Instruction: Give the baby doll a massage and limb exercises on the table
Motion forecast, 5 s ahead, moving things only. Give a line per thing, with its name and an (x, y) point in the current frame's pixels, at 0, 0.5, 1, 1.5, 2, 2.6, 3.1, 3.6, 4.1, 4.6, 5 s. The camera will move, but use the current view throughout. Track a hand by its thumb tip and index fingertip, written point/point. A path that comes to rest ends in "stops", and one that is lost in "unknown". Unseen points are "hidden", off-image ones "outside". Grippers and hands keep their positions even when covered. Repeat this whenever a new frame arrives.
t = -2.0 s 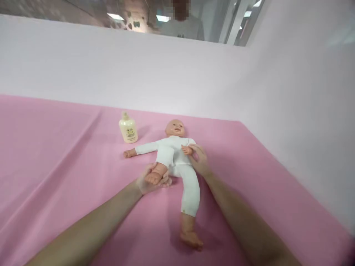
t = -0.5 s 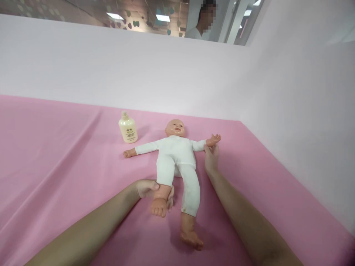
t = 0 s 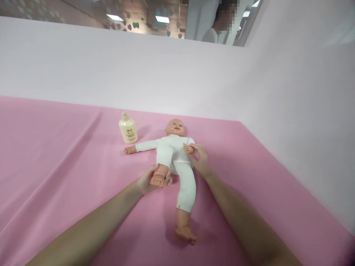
left hand: (158, 162)/(164, 177) (158, 189)/(170, 201) (140, 228)/(162, 229) (151, 164)/(158, 180) (159, 158)/(163, 174) (151, 215)/(164, 218) (150, 186)/(160, 200) (159, 157)/(165, 173) (154, 181)/(166, 196) (155, 206)/(165, 214) (149, 172)/(158, 187)
right hand: (188, 153)/(189, 145) (203, 144)/(209, 136) (210, 144)/(215, 139) (199, 145)/(205, 137) (187, 152)/(187, 145) (210, 144)/(213, 140) (206, 143)/(213, 137) (187, 153)/(185, 146) (196, 147)/(203, 136) (210, 145)/(219, 140) (202, 145)/(214, 134)

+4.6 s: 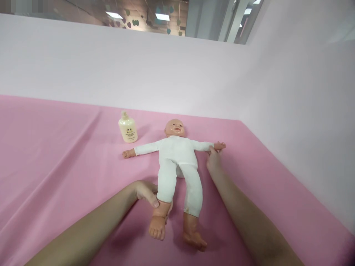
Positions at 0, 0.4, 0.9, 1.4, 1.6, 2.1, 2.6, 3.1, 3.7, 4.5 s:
left hand: (156, 207)/(166, 215) (150, 173)/(158, 188) (157, 160)/(163, 174) (154, 176)/(163, 191) (152, 194)/(163, 205) (157, 206)/(164, 209) (155, 158)/(160, 173) (158, 161)/(164, 177) (158, 209)/(168, 214) (157, 155)/(163, 170)
right hand: (211, 145)/(220, 140) (203, 145)/(215, 134) (188, 152)/(187, 144) (198, 146)/(205, 136) (207, 143)/(216, 137) (210, 144)/(217, 140) (192, 150)/(194, 141) (189, 153)/(188, 144) (211, 144)/(217, 140) (190, 152)/(191, 144)

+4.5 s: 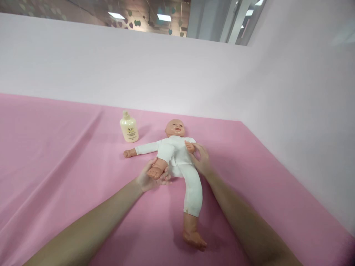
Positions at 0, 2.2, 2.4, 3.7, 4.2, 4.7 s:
baby doll in white outfit: (179, 157) (176, 161) (175, 161) (177, 163) (175, 164) (178, 163)
left hand: (158, 155)/(163, 170) (139, 144)/(143, 143) (134, 142)/(139, 142) (142, 140)/(140, 135) (131, 140)/(132, 137) (158, 149)/(159, 141)
right hand: (190, 152)/(191, 144) (199, 182)/(192, 183) (196, 198)/(190, 204) (205, 221)/(194, 221) (212, 241)/(193, 238) unknown

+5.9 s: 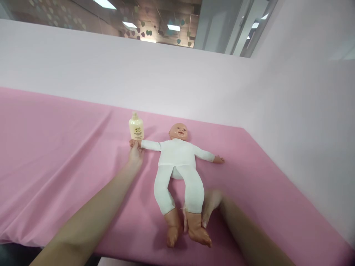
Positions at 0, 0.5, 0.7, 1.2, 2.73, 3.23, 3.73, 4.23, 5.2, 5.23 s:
left hand: (136, 141)/(137, 140) (157, 142)/(155, 136) (168, 156)/(173, 149) (163, 150)/(164, 142) (170, 160)/(175, 156) (159, 146)/(157, 139) (138, 141)/(135, 142) (154, 142)/(151, 137) (147, 139)/(145, 136) (145, 139)/(142, 137)
right hand: (199, 222)/(185, 215) (216, 183)/(199, 190) (199, 170)/(190, 174) (199, 180)/(188, 183) (195, 168)/(188, 174) (202, 183)/(187, 186) (203, 223)/(187, 218) unknown

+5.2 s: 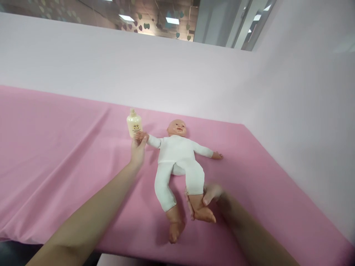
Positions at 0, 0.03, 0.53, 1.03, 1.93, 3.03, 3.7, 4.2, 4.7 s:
left hand: (146, 136)/(144, 133) (144, 136)/(142, 134) (141, 135)/(139, 134) (167, 152)/(169, 144) (144, 137)/(142, 135) (166, 152)/(169, 145) (158, 142)/(155, 136) (135, 138)/(137, 138) (149, 136)/(147, 131)
right hand: (207, 204)/(189, 203) (206, 207)/(188, 205) (210, 219)/(190, 216) unknown

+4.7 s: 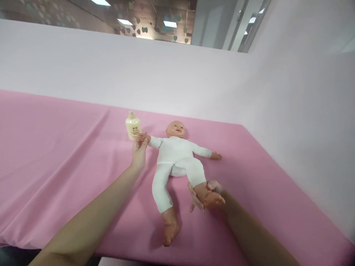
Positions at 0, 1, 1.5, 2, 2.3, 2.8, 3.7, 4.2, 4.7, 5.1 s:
left hand: (147, 138)/(145, 133) (149, 140)/(148, 136) (137, 142)/(140, 139) (165, 153)/(166, 144) (168, 158)/(172, 149) (152, 142)/(151, 136) (148, 139)/(145, 133) (170, 158)/(173, 150) (142, 138)/(142, 133) (132, 143)/(139, 140)
right hand: (208, 185)/(194, 195) (204, 196)/(192, 204) (208, 226)/(193, 226) unknown

